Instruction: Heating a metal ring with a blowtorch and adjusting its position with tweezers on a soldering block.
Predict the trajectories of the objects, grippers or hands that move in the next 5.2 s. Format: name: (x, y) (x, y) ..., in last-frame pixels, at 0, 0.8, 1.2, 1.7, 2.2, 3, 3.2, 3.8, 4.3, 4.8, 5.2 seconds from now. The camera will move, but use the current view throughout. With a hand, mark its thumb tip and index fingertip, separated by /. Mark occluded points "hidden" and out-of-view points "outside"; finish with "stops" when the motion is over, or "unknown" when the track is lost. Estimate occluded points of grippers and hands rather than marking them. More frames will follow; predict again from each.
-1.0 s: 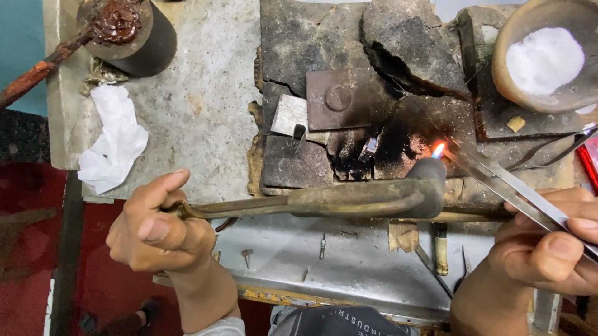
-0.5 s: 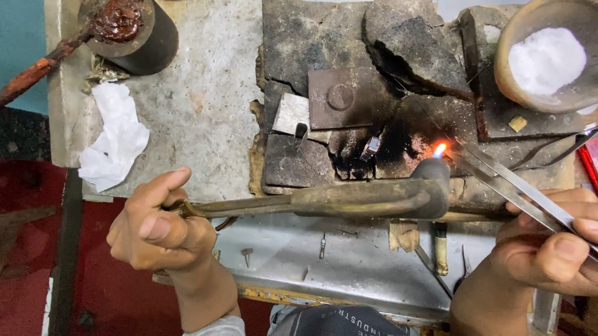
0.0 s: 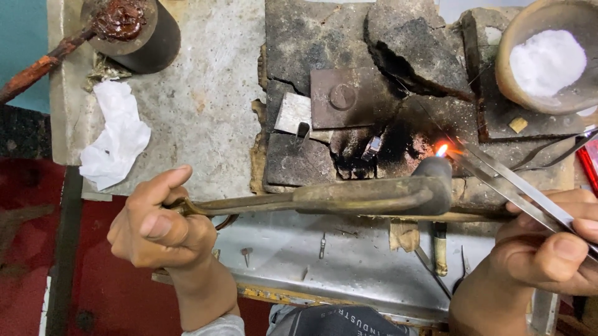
brass blowtorch with dark nozzle: (326, 198) (328, 196) (327, 197) (272, 201) (106, 219) (129, 219) (211, 235) (263, 233) (273, 231) (273, 219) (277, 221)
long steel tweezers: (529, 197) (530, 197) (530, 196) (529, 196) outside outside (574, 199) (491, 202) (483, 199) (486, 207) (489, 210)
left hand: (139, 219)/(179, 173) (138, 219)/(176, 173) (137, 220)/(176, 173) (82, 238)/(131, 179) (16, 292)/(47, 229) outside/(63, 205) (4, 281)/(79, 205) (38, 263)/(106, 201) (41, 265)/(104, 204) (38, 263)/(104, 204) (47, 263)/(109, 200)
right hand: (576, 241)/(577, 222) (577, 240)/(580, 220) (575, 239)/(577, 219) (579, 239)/(576, 221) outside outside outside/(543, 215) (530, 251)/(547, 231) (518, 245)/(536, 226) (515, 245)/(536, 226) (512, 235)/(531, 223)

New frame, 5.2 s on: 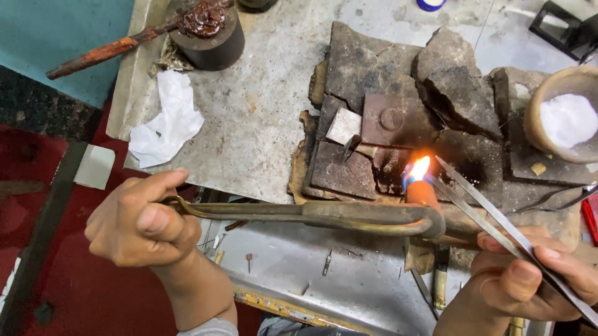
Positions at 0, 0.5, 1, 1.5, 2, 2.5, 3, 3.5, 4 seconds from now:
brass blowtorch with dark nozzle: (329, 215) (331, 212) (333, 208) (337, 208) (339, 204) (337, 207) (339, 205) stops
left hand: (139, 212)/(176, 172) (135, 210)/(177, 172) (137, 208)/(179, 171) (155, 211)/(184, 174) (167, 205)/(187, 171) (146, 203)/(187, 173) (150, 204)/(187, 172) (156, 202)/(189, 169) (161, 204)/(190, 172)

